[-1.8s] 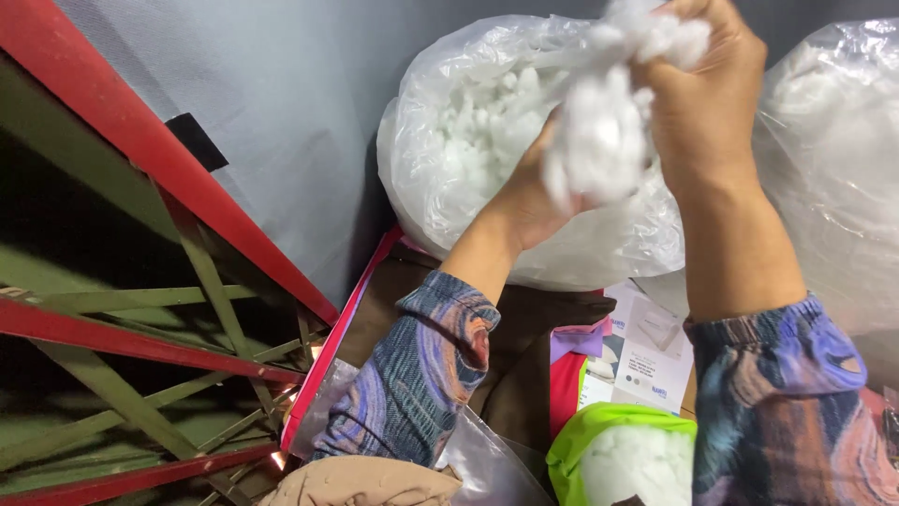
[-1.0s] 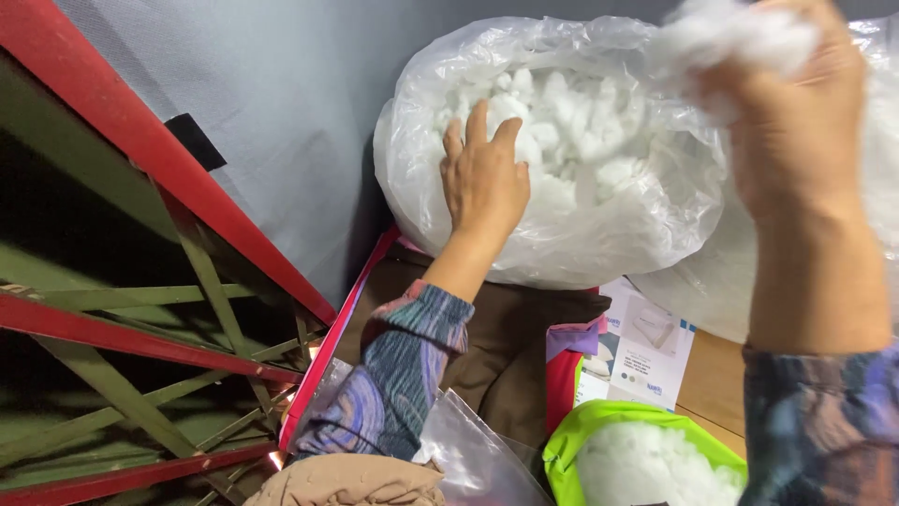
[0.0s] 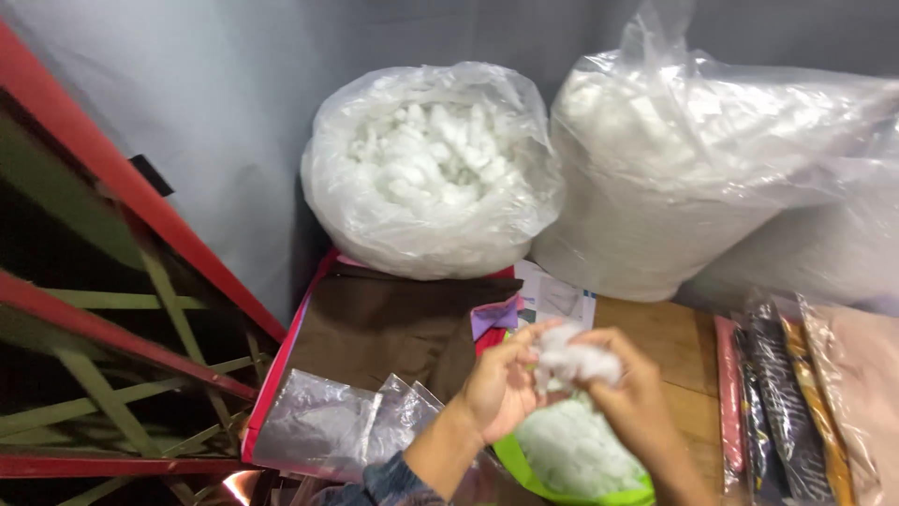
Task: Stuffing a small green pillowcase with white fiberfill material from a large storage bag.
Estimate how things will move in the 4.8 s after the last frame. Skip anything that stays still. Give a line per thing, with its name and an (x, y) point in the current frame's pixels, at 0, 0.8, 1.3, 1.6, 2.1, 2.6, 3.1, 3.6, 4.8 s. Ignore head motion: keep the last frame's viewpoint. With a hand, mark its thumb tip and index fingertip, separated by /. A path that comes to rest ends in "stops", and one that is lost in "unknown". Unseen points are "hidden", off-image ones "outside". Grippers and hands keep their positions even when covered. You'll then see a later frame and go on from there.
handful of white fiberfill: (573, 360) (566, 415) (552, 409) (524, 385) (528, 398) (550, 392) (555, 393) (573, 410) (527, 380)
left hand: (536, 361)/(560, 321) (557, 420)/(553, 401) (541, 413)/(538, 394) (521, 393)/(512, 375) (534, 410)/(530, 389) (560, 406)/(562, 386) (563, 409)/(567, 386) (573, 410)/(564, 396) (534, 393)/(533, 381)
right hand: (590, 390)/(573, 353) (582, 437)/(580, 420) (637, 424)/(638, 421) (685, 413)/(691, 414) (624, 404)/(627, 393) (629, 412)/(618, 396) (592, 432)/(588, 405) (588, 435)/(589, 405) (566, 475)/(564, 478)

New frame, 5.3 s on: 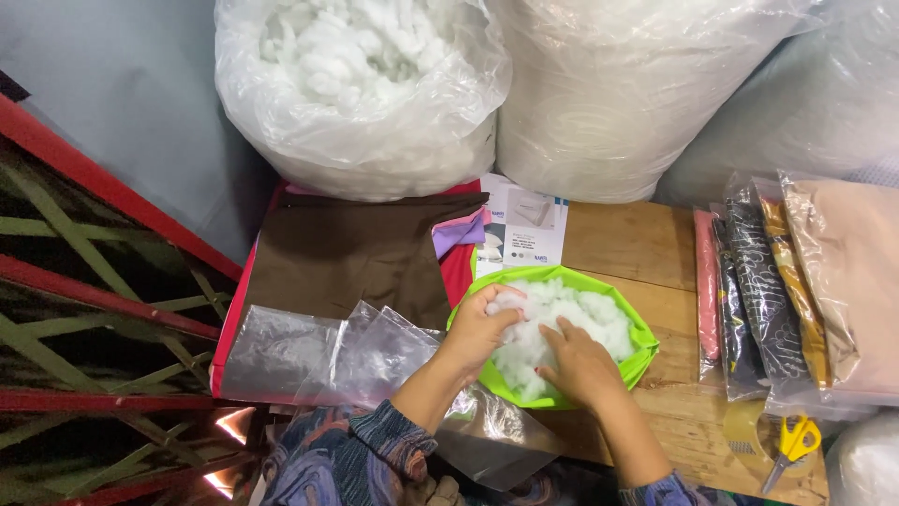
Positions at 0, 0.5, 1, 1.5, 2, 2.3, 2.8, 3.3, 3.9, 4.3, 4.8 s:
handful of white fiberfill: (508, 305) (537, 321) (550, 321) (538, 318) (493, 280) (525, 303) (521, 305) (550, 322) (543, 320) (525, 314) (539, 320)
left hand: (525, 316)/(526, 298) (536, 344)/(548, 292) (537, 337)/(542, 293) (546, 325)/(539, 314) (505, 276)/(503, 273) (526, 313)/(525, 300) (506, 335)/(509, 323) (541, 337)/(543, 325) (533, 340)/(551, 304) (535, 322)/(539, 296) (544, 341)/(543, 300)
right hand: (542, 371)/(544, 330) (553, 338)/(552, 307) (591, 333)/(584, 309) (563, 331)/(556, 305) (602, 312)/(607, 302) (557, 307)/(559, 300) (548, 321)/(536, 298) (577, 327)/(569, 306) (591, 318)/(589, 308) (621, 300)/(625, 295) (554, 322)/(560, 310)

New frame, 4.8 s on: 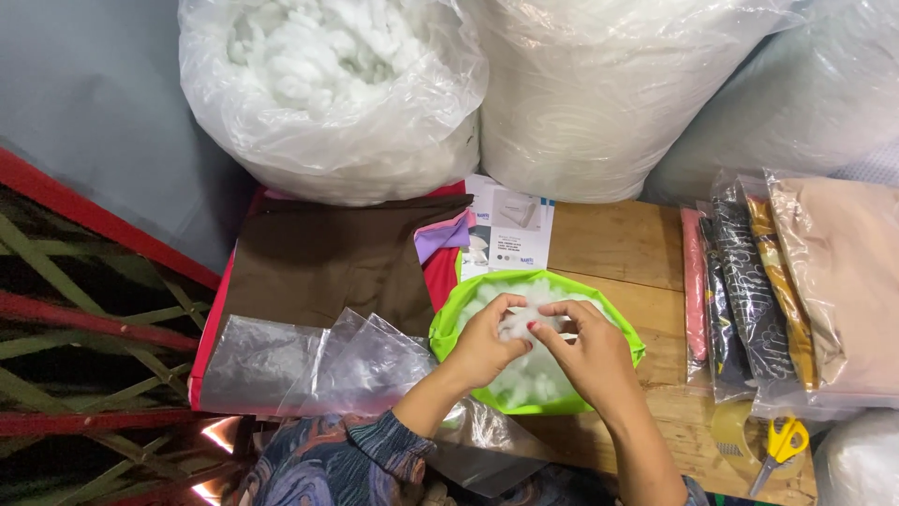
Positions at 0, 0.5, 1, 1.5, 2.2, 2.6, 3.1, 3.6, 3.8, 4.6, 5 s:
left hand: (528, 346)/(527, 303) (520, 346)/(521, 288) (520, 341)/(533, 316) (514, 328)/(524, 306) (516, 323)/(523, 305) (526, 331)/(527, 320) (501, 328)/(517, 314) (456, 321)/(460, 322) (452, 321)/(459, 321) (514, 358)/(497, 316) (522, 354)/(515, 324)
right hand: (536, 328)/(543, 315) (550, 338)/(551, 323) (607, 328)/(617, 325) (623, 344)/(634, 331) (610, 371)/(602, 349) (589, 351)/(589, 330) (550, 349)/(543, 340) (495, 350)/(486, 330) (479, 361)/(478, 332) (531, 370)/(536, 321) (554, 343)/(548, 310)

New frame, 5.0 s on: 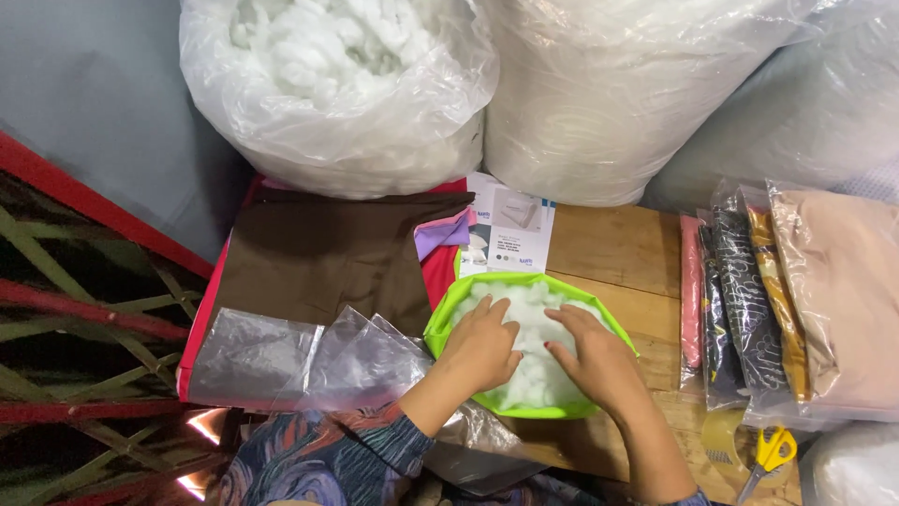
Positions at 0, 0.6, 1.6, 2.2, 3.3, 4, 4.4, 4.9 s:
handful of white fiberfill: hidden hidden hidden hidden hidden (348, 77) outside (538, 232)
left hand: (519, 358)/(512, 327) (507, 364)/(497, 309) (528, 364)/(520, 310) (525, 375)/(514, 320) (419, 238)/(418, 193) (331, 89)/(341, 79) outside (536, 241)/(544, 203)
right hand: (551, 348)/(546, 314) (519, 339)/(517, 322) (565, 356)/(560, 312) (523, 374)/(527, 327) (433, 228)/(415, 181) (351, 95)/(340, 71) outside (545, 246)/(547, 220)

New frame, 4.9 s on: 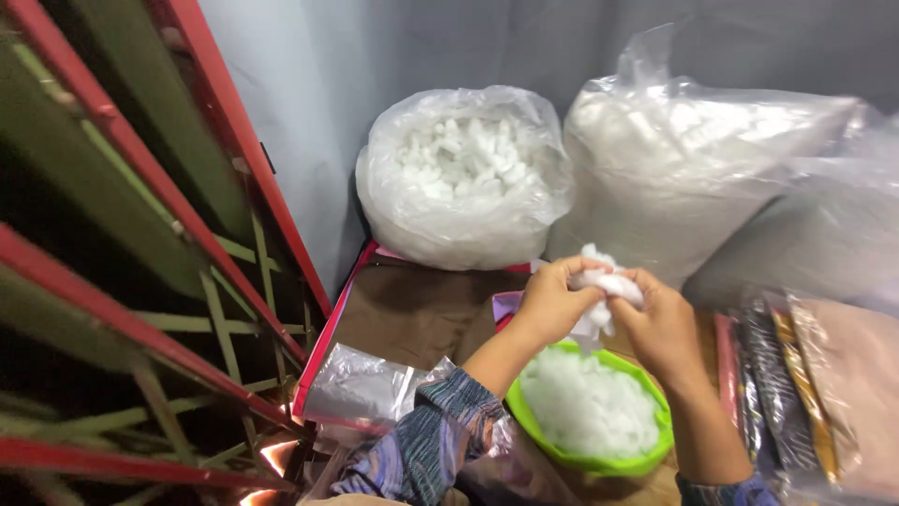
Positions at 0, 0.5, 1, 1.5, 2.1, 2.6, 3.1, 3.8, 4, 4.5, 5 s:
handful of white fiberfill: (604, 290) (627, 382) (608, 382) (589, 367) (611, 352) (576, 351) (573, 360) (573, 369) (562, 359) (565, 361) (556, 349)
left hand: (602, 296)/(609, 270) (621, 394)/(627, 356) (605, 390)/(609, 361) (581, 366)/(582, 350) (562, 329)/(560, 340) (593, 371)/(582, 332) (565, 362)/(563, 351) (584, 369)/(582, 351) (571, 357)/(568, 340) (567, 361)/(564, 341) (556, 358)/(559, 336)
right hand: (610, 298)/(611, 282) (632, 400)/(632, 371) (615, 399)/(615, 374) (597, 376)/(596, 364) (614, 355)/(610, 338) (581, 376)/(577, 358) (616, 363)/(620, 349) (592, 371)/(598, 348) (617, 366)/(625, 348) (603, 370)/(609, 350) (600, 372)/(605, 356)

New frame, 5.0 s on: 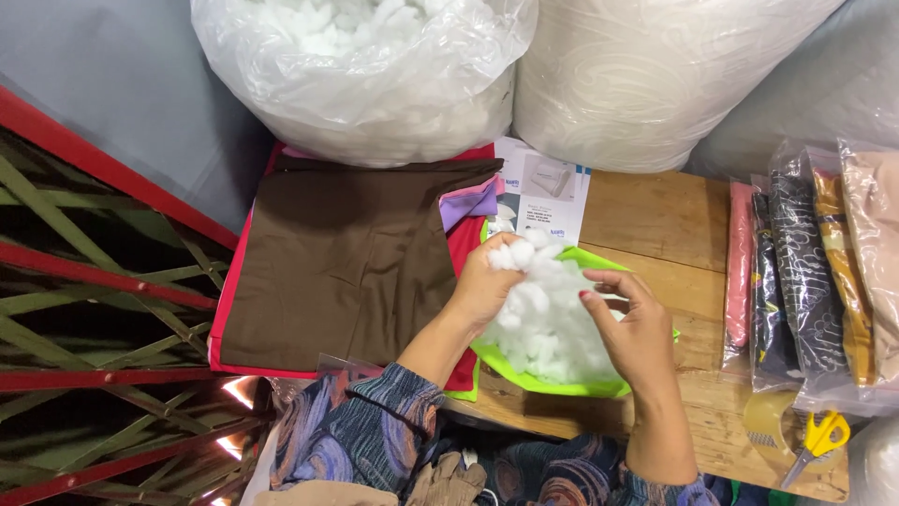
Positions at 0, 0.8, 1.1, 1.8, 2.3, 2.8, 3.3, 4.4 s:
handful of white fiberfill: (525, 267) (531, 294) (528, 299) (519, 275) (508, 269) (511, 273) (546, 290) (552, 295)
left hand: (526, 279)/(529, 250) (552, 282)/(548, 261) (556, 272)/(552, 263) (545, 262)/(530, 250) (531, 252)/(519, 242) (533, 257)/(525, 245) (550, 281)/(544, 263) (555, 313)/(552, 294)
right hand: (582, 295)/(589, 274) (534, 332)/(545, 284) (528, 355)/(538, 293) (672, 269)/(662, 271) (631, 282)/(633, 269) (566, 308)/(560, 292) (613, 299)/(596, 268) (553, 314)/(553, 306)

